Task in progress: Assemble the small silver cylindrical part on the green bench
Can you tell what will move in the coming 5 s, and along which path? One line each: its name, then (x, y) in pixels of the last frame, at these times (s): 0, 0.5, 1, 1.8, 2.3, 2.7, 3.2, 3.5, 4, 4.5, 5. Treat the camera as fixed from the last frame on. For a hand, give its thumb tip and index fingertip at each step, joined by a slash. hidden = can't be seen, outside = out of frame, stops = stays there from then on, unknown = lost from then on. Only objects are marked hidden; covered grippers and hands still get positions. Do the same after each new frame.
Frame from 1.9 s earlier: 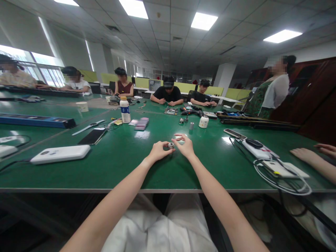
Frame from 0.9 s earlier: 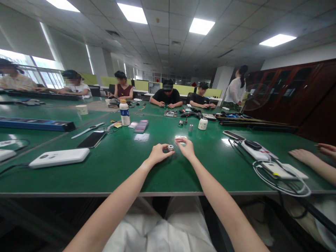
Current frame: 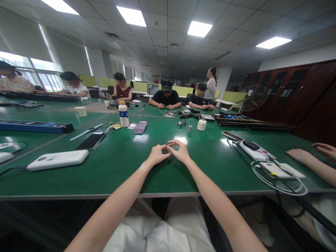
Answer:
right hand: (168, 147)/(168, 143) (179, 147)/(178, 145) (176, 145)/(176, 142) (169, 146)/(168, 143) (169, 146)/(170, 142) (179, 147)/(179, 144) (174, 144)/(174, 142) (170, 146)/(170, 145) (171, 145)/(170, 142) (170, 145)/(170, 141) (178, 149)/(177, 146)

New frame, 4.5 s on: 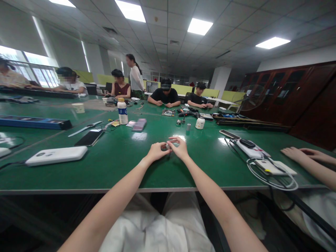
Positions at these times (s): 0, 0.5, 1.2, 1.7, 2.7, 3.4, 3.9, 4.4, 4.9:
left hand: (172, 151)/(170, 148) (172, 151)/(170, 147) (173, 150)/(170, 149) (171, 149)/(170, 150) (169, 147)/(165, 140) unknown
right hand: (169, 143)/(169, 139) (177, 146)/(176, 144) (177, 144)/(175, 142) (169, 142)/(167, 140) unknown

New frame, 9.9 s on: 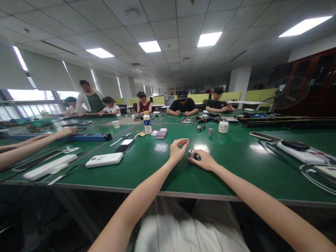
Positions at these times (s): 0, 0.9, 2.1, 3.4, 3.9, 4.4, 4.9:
left hand: (187, 145)/(188, 141) (191, 149)/(191, 145) (193, 150)/(193, 146) (180, 149)/(179, 146) (193, 150)/(191, 146) (192, 150)/(193, 147) (179, 150)/(179, 147)

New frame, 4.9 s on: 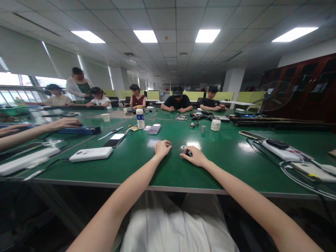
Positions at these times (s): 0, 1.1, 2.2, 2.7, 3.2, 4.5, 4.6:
left hand: (172, 146)/(171, 143) (184, 147)/(185, 142) (169, 146)/(168, 141) (184, 144)/(182, 139) (184, 146)/(185, 141) (170, 144)/(169, 141) (174, 143)/(173, 139)

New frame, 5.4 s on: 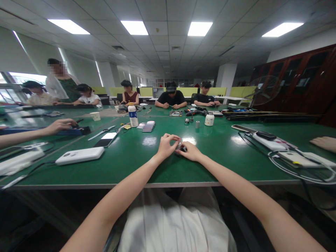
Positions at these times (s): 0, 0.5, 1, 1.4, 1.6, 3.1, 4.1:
left hand: (179, 141)/(180, 140) (180, 143)/(180, 140) (180, 142)/(180, 140) (177, 139)/(176, 139) (171, 141)/(169, 142) (180, 143)/(180, 142) (181, 151)/(180, 145)
right hand: (175, 152)/(179, 150) (176, 151)/(179, 149) (175, 152)/(179, 150) (175, 152)/(179, 150) (175, 151)/(179, 150) (179, 148)/(179, 137) (175, 142)/(176, 137)

